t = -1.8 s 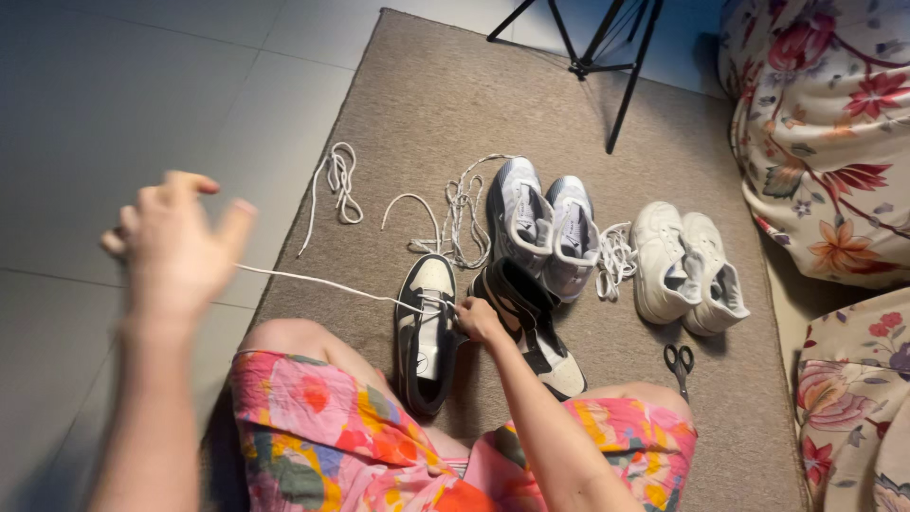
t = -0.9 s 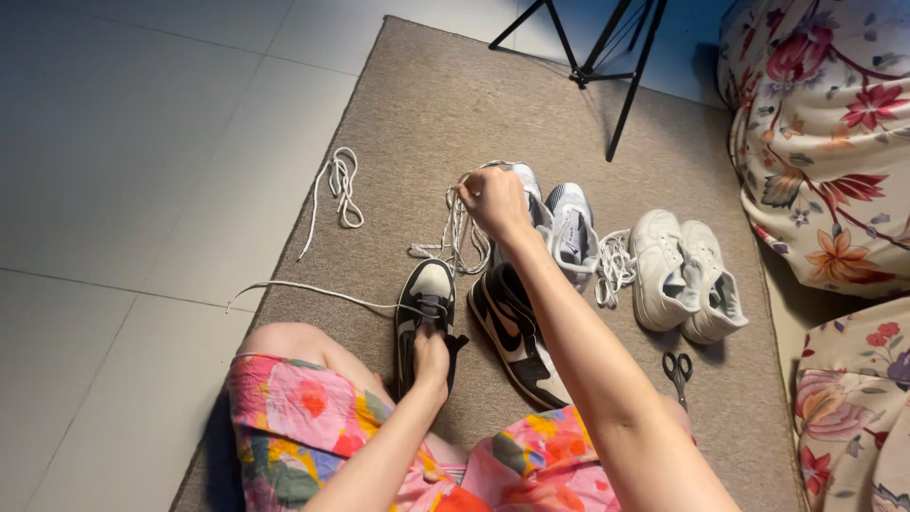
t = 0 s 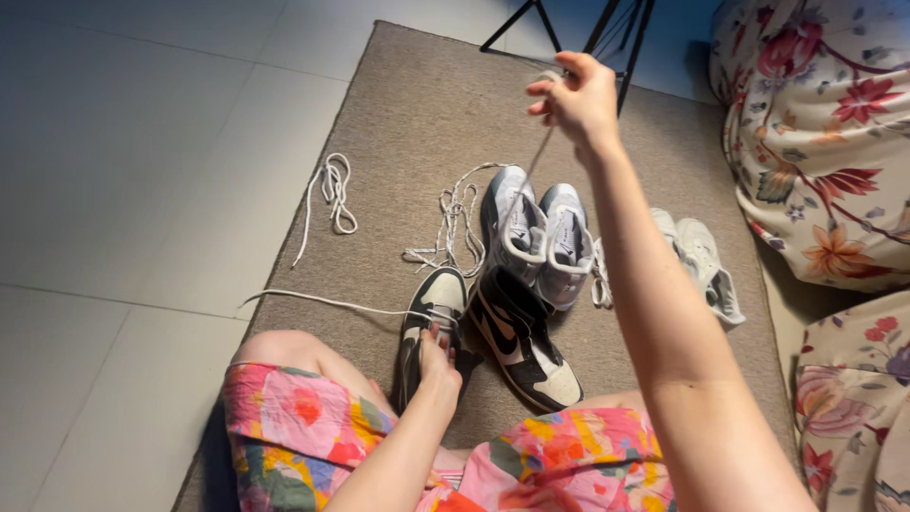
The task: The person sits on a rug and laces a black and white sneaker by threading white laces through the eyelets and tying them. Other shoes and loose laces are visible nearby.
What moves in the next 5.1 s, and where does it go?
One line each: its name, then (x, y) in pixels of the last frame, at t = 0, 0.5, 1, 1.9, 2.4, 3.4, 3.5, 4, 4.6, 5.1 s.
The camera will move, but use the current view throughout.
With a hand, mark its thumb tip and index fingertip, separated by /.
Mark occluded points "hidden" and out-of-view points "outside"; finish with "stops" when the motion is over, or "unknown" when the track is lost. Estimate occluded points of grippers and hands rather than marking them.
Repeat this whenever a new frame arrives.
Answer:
white shoelace: (444, 313) (449, 306) (441, 300) (434, 304) (435, 306) (442, 304) (442, 303) (432, 305) (438, 309) (416, 319)
left hand: (422, 332)/(432, 325) (424, 325)/(439, 316) (425, 326)/(437, 315) (426, 323)/(438, 318) (430, 328)/(439, 326) (441, 320)/(455, 311) (440, 318)/(451, 310) (432, 325)/(443, 321) (439, 346)/(433, 348) (411, 358)/(404, 361)
right hand: (547, 81)/(556, 53) (465, 223)/(467, 219) (431, 305)/(425, 305) (430, 306)/(428, 308) (422, 316)/(434, 312) (431, 313)/(424, 311) (434, 313)/(423, 311) (440, 310)/(439, 299) (448, 319)/(450, 315) (433, 325)/(447, 321)

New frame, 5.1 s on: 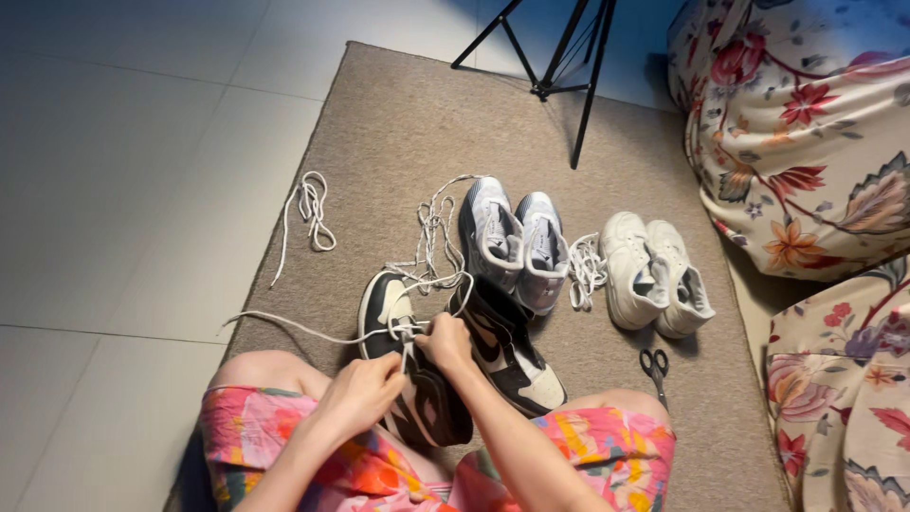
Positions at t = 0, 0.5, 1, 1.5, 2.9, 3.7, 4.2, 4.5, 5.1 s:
white shoelace: (402, 330) (413, 328) (397, 339) (413, 329) (415, 330) (433, 345) (447, 349) (439, 348) (413, 331)
left hand: (399, 368)/(392, 371) (414, 388)/(408, 388) (394, 377)/(387, 380) (395, 349)/(396, 364) (417, 380)/(394, 349) (412, 361)/(405, 355) (413, 360)/(407, 356) (423, 357)/(418, 331) (374, 302)/(395, 326)
right hand: (421, 336)/(434, 332) (421, 334)/(435, 327) (412, 332)/(404, 320) (431, 288)/(430, 293) (423, 337)/(419, 331) (508, 367)/(500, 352) (602, 437)/(584, 410) (549, 398)/(534, 381) (432, 340)/(444, 322)

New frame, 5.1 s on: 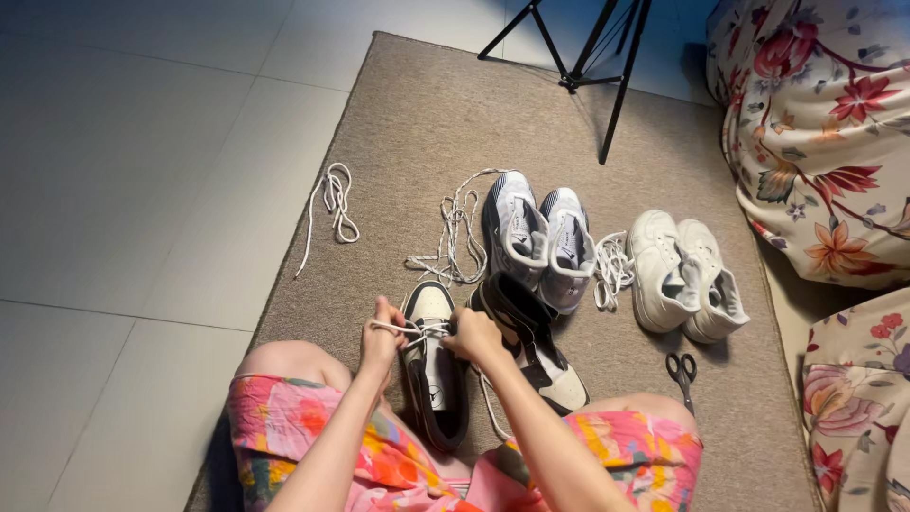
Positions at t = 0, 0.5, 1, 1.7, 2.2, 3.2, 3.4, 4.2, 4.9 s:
white shoelace: (424, 331) (431, 335) (430, 344) (430, 338) (433, 339) (441, 343) (439, 344) (439, 328) (438, 323)
left hand: (385, 301)/(406, 326) (424, 346)/(420, 358) (433, 363)/(424, 354) (430, 343)/(425, 342) (435, 362)/(406, 340) (426, 355)/(413, 359) (427, 355)/(414, 359) (433, 310)/(435, 308) (443, 304)/(445, 301)
right hand: (444, 342)/(456, 323) (442, 343)/(451, 326) (434, 355)/(454, 326) (428, 356)/(435, 352) (445, 345)/(449, 344) (458, 357)/(468, 360) (457, 356)/(468, 360) (505, 201)/(498, 195) (450, 320)/(448, 284)

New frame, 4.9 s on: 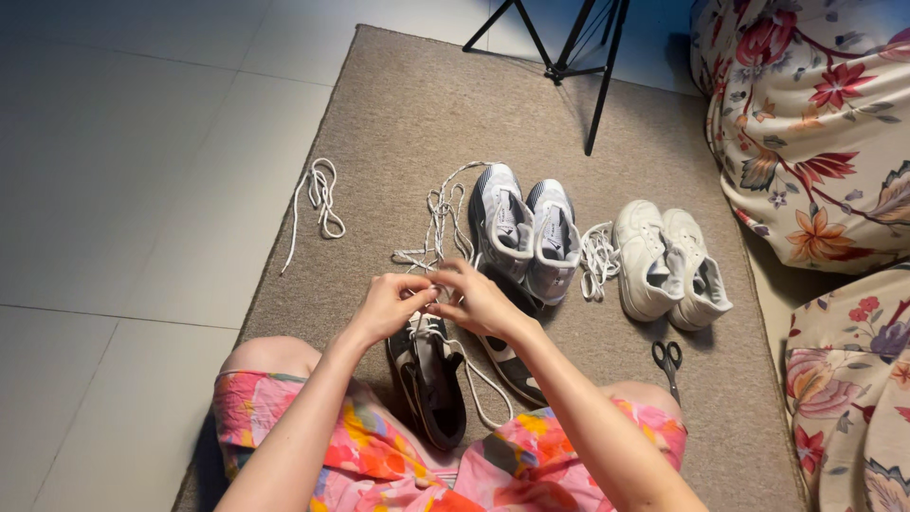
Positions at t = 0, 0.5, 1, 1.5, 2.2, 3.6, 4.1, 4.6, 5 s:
white shoelace: (425, 313) (420, 313) (421, 318) (432, 326) (434, 328) (422, 338) (410, 355) (399, 359) (415, 347)
left hand: (430, 294)/(432, 292) (362, 274)/(370, 276) (382, 290)/(375, 279) (428, 347)/(432, 340) (436, 345)/(437, 338) (401, 401)/(406, 401) outside (229, 494)/outside (255, 422)/(262, 419)
right hand: (436, 310)/(434, 274) (493, 333)/(494, 331) (463, 325)/(464, 325) (448, 337)/(452, 333) (448, 338)/(453, 334) (434, 347)/(449, 348) (437, 346)/(448, 350) (431, 347)/(445, 353) (443, 351)/(443, 344)

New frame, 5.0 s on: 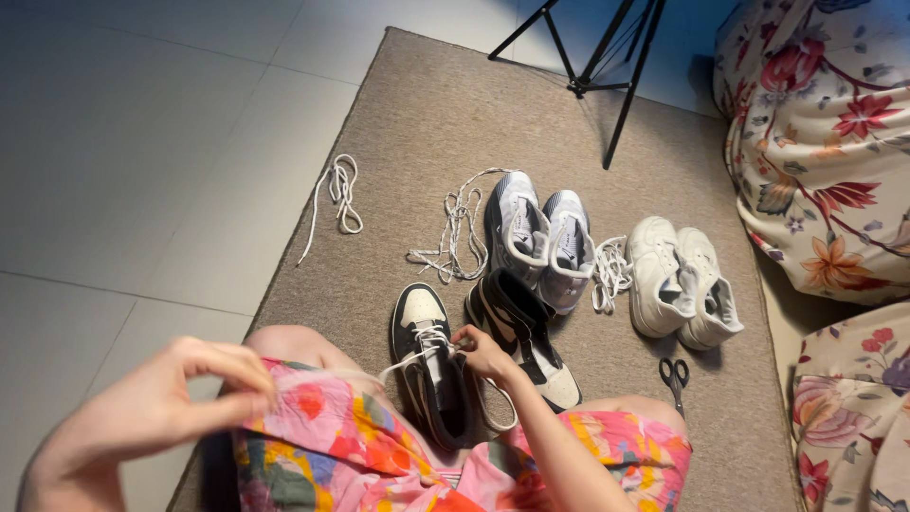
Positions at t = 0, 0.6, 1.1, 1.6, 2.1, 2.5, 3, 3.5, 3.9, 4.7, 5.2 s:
black and white sneaker: (432, 363) (423, 364) (425, 367) (426, 364) (425, 340) (384, 294) (369, 309) (363, 316) (365, 322) (385, 330) (404, 341)
white shoelace: (427, 343) (424, 328) (428, 307) (428, 325) (440, 303) (411, 291) (387, 323) (380, 324) (382, 327) (403, 334) (418, 348)
left hand: (278, 402)/(284, 400) (427, 337)/(424, 309) (431, 272)/(444, 276) (438, 346)/(403, 301) (430, 332)/(421, 329) (376, 283)/(392, 277) (354, 284)/(354, 275) (363, 321)/(370, 311) (378, 308)/(382, 316) (398, 322)/(405, 318) (417, 338)/(416, 342)
right hand: (450, 350)/(450, 343) (462, 301)/(462, 300) (459, 185)/(449, 178) (482, 117)/(503, 86) (450, 174)/(441, 176) (453, 249)/(444, 246) (423, 288)/(425, 291) (404, 303)/(407, 302) (400, 309)/(403, 308) (413, 333)/(419, 316) (431, 334)/(428, 333)

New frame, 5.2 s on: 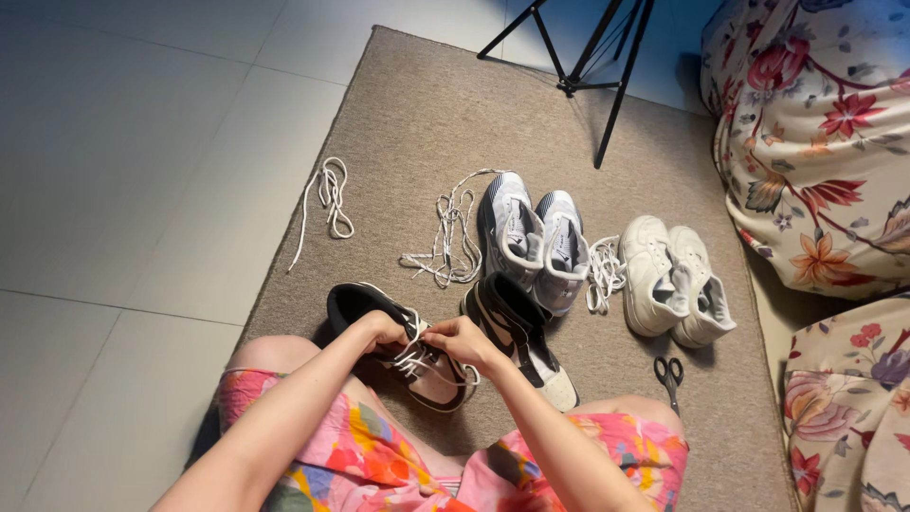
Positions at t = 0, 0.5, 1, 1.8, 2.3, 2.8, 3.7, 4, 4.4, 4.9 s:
black and white sneaker: (400, 346) (395, 336) (394, 339) (384, 346) (383, 349) (378, 347) (381, 343) (379, 345) (399, 346) (398, 347)
white shoelace: (414, 353) (415, 349) (418, 345) (401, 339) (401, 343) (406, 346) (406, 344) (404, 345) (423, 343) (425, 343)
left hand: (412, 342)/(412, 346) (403, 337)/(399, 331) (370, 327)/(370, 314) (176, 247)/(172, 237) (113, 246)/(104, 242) (388, 367)/(387, 352) (392, 343)/(386, 334) (385, 343)/(385, 335) (404, 355)/(409, 346) (400, 344)/(397, 341)
right hand: (427, 339)/(424, 338) (419, 395)/(465, 324) (429, 393)/(460, 322) (428, 389)/(454, 323) (429, 389)/(442, 329) (434, 387)/(419, 332) (435, 383)/(411, 331) (440, 381)/(418, 325) (458, 372)/(438, 314) (460, 375)/(441, 308)

